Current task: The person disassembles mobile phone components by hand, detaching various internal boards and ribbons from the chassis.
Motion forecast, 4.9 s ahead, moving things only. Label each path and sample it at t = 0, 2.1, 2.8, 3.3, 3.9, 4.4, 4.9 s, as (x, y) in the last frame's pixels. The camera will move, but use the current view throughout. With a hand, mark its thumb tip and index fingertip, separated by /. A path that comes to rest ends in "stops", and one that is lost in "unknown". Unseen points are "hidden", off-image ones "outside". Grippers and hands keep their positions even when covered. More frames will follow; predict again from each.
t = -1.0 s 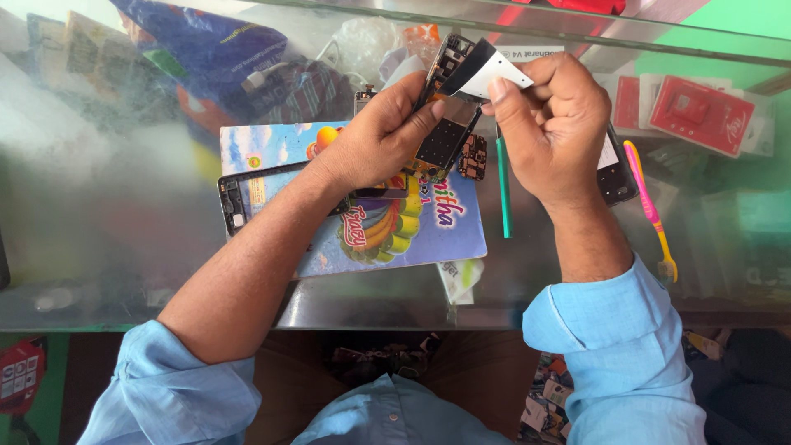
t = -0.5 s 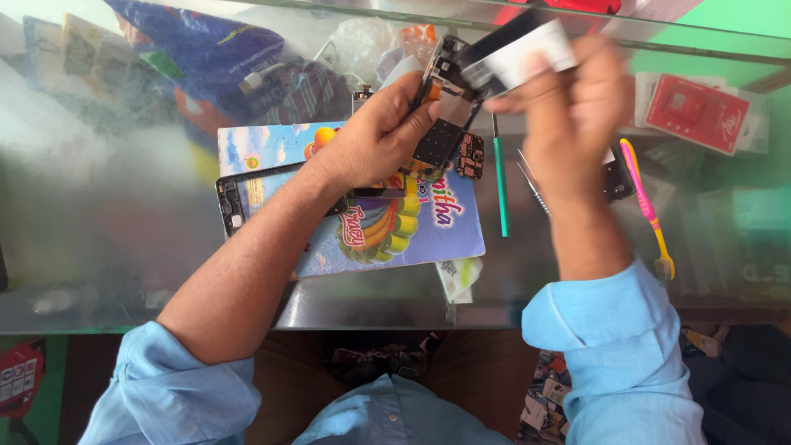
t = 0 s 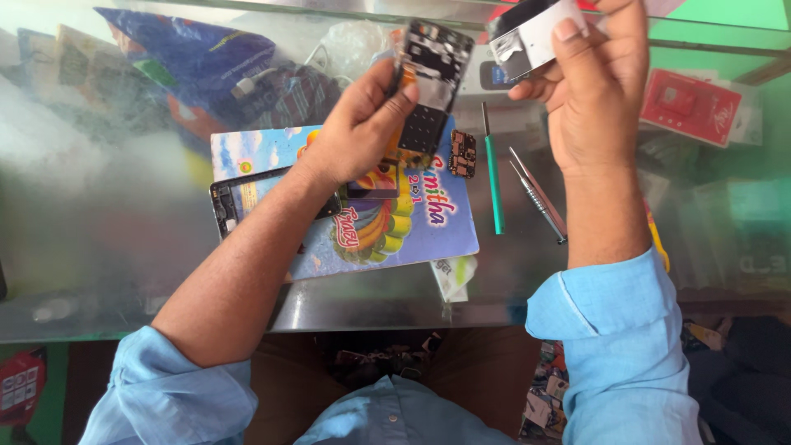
smartphone chassis with screen and orange ribbon: (429, 91) (380, 111) (432, 68) (438, 77) (446, 85) (449, 89) (446, 92)
left hand: (413, 88)/(429, 79) (347, 72)/(346, 89) (420, 78)/(430, 52) (428, 86)/(441, 62) (434, 97)/(449, 66) (435, 102)/(451, 65) (436, 106)/(452, 72)
right hand: (568, 20)/outside (641, 223)/(635, 196) (451, 84)/(448, 81) (442, 88)/(457, 50) (439, 82)/(442, 55) (436, 88)/(445, 76) (438, 93)/(448, 84)

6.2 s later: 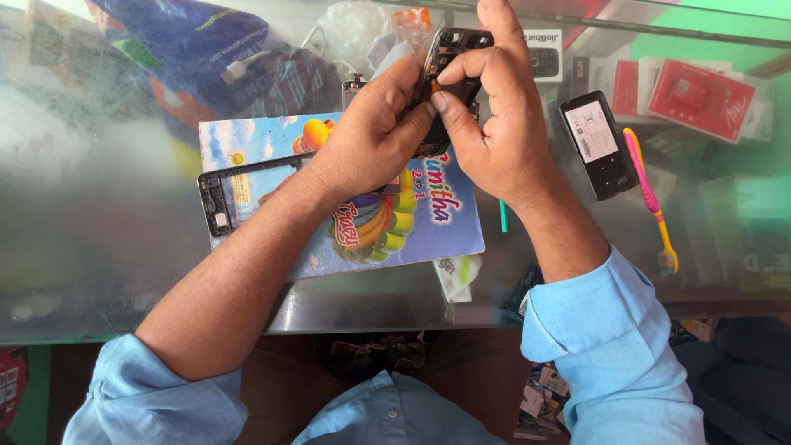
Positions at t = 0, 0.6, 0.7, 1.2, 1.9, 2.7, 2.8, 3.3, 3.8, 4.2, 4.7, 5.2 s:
smartphone chassis with screen and orange ribbon: (450, 90) (448, 88) (446, 88) (447, 94) (455, 96) (448, 100) (445, 98) (449, 98) (412, 72) (410, 74) (417, 79) (448, 67)
left hand: (438, 108)/(456, 78) (439, 108)/(457, 77) (437, 108)/(455, 77) (439, 108)/(453, 75) (436, 103)/(459, 72) (433, 102)/(453, 69) (431, 98)/(450, 67) (436, 103)/(450, 72) (394, 51)/(406, 29) (384, 47)/(401, 64) (392, 47)/(394, 68) (417, 68)/(429, 74)
right hand: (440, 96)/(454, 85) (439, 97)/(460, 91) (437, 102)/(457, 100) (442, 91)/(459, 92) (446, 81)/(487, 21) (444, 79)/(470, 41) (450, 74)/(469, 33) (438, 76)/(467, 44) (462, 77)/(436, 70) (446, 97)/(426, 84) (442, 112)/(430, 88) (472, 87)/(471, 73)

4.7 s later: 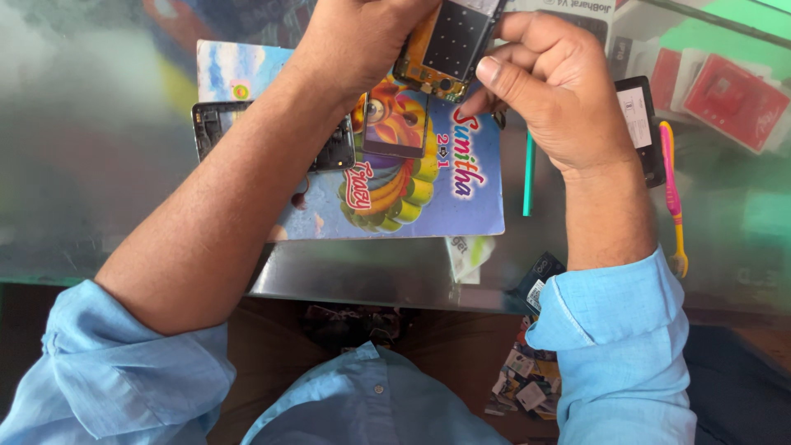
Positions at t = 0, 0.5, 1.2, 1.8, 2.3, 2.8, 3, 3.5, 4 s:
smartphone chassis with screen and orange ribbon: (460, 25) (496, 15) (499, 2) (461, 3) (434, 33) (440, 37) (443, 39) (436, 29) (433, 12)
left hand: outside/(431, 11) (460, 13)/(469, 23) (460, 7)/outside (446, 28)/outside (476, 46)/outside (474, 61)/(455, 1) (474, 48)/(455, 8) (476, 56)/outside (477, 52)/outside
right hand: (486, 65)/(474, 37) (522, 41)/(524, 25) (520, 40)/(511, 34) (489, 59)/(497, 43) (464, 83)/(511, 37) (470, 85)/(523, 13) (467, 87)/(504, 43) (463, 84)/(497, 63) (458, 84)/(493, 77)

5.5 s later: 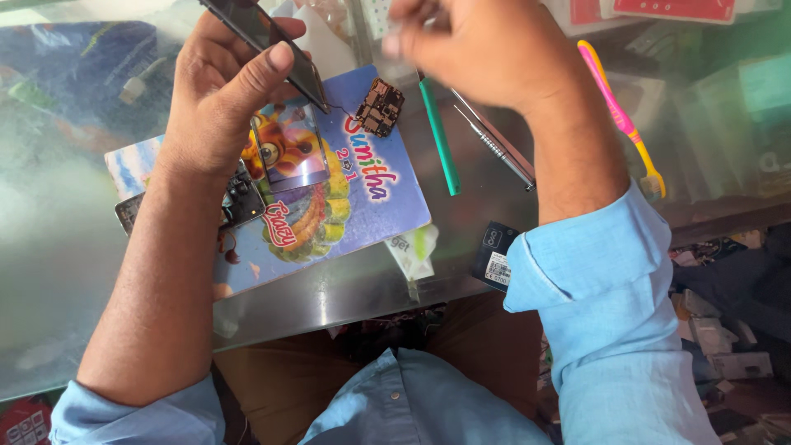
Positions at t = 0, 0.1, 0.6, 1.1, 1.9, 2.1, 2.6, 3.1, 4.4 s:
smartphone chassis with screen and orange ribbon: (262, 35) (263, 38) (259, 42) (247, 46) (254, 52) (238, 65) (244, 67) (254, 70) (270, 51)
small circuit board with wire: (379, 108) (379, 108) (375, 109) (362, 72) (331, 80) (310, 77) (297, 49) (294, 65) (302, 41)
left hand: (282, 55)/(273, 14) (277, 54)/(268, 20) (278, 68)/(267, 6) (238, 71)/outside (242, 22)/(257, 11) (215, 27)/(242, 19) (220, 31)/(239, 24) (228, 36)/(244, 42) (189, 30)/(307, 52)
right hand: (395, 44)/(407, 8) (379, 99)/(383, 46) (376, 143)/(368, 67) (365, 131)/(346, 31) (344, 129)/(318, 51) (329, 129)/(308, 38) (309, 97)/(306, 9) (304, 98)/(295, 32) (310, 63)/(333, 41)

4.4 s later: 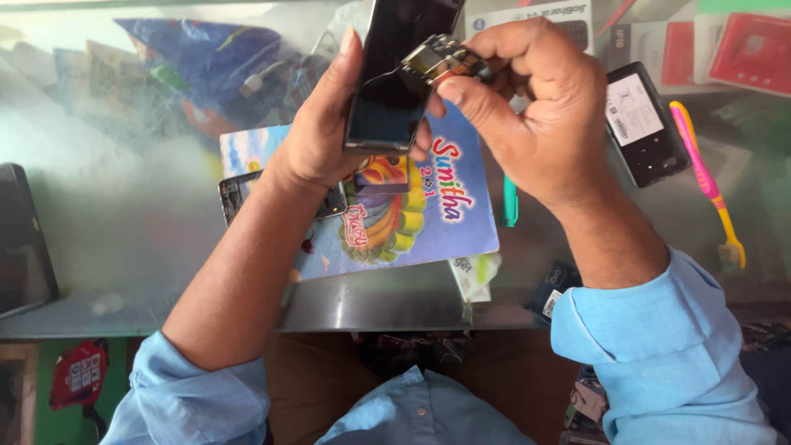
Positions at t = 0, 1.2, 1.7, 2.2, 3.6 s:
smartphone chassis with screen and orange ribbon: (402, 64) (412, 72) (400, 62) (422, 82) (422, 100)
small circuit board with wire: (447, 64) (457, 58) (469, 42) (449, 60) (446, 85)
left hand: (343, 34)/(430, 70) (375, 46)/(439, 91) (375, 28)/(381, 27) (398, 59)/(419, 34) (410, 74)/(430, 51)
right hand: (445, 84)/(472, 69) (466, 68)/(499, 59) (482, 49)/(507, 39) (468, 53)/(486, 43) (449, 96)/(458, 78)

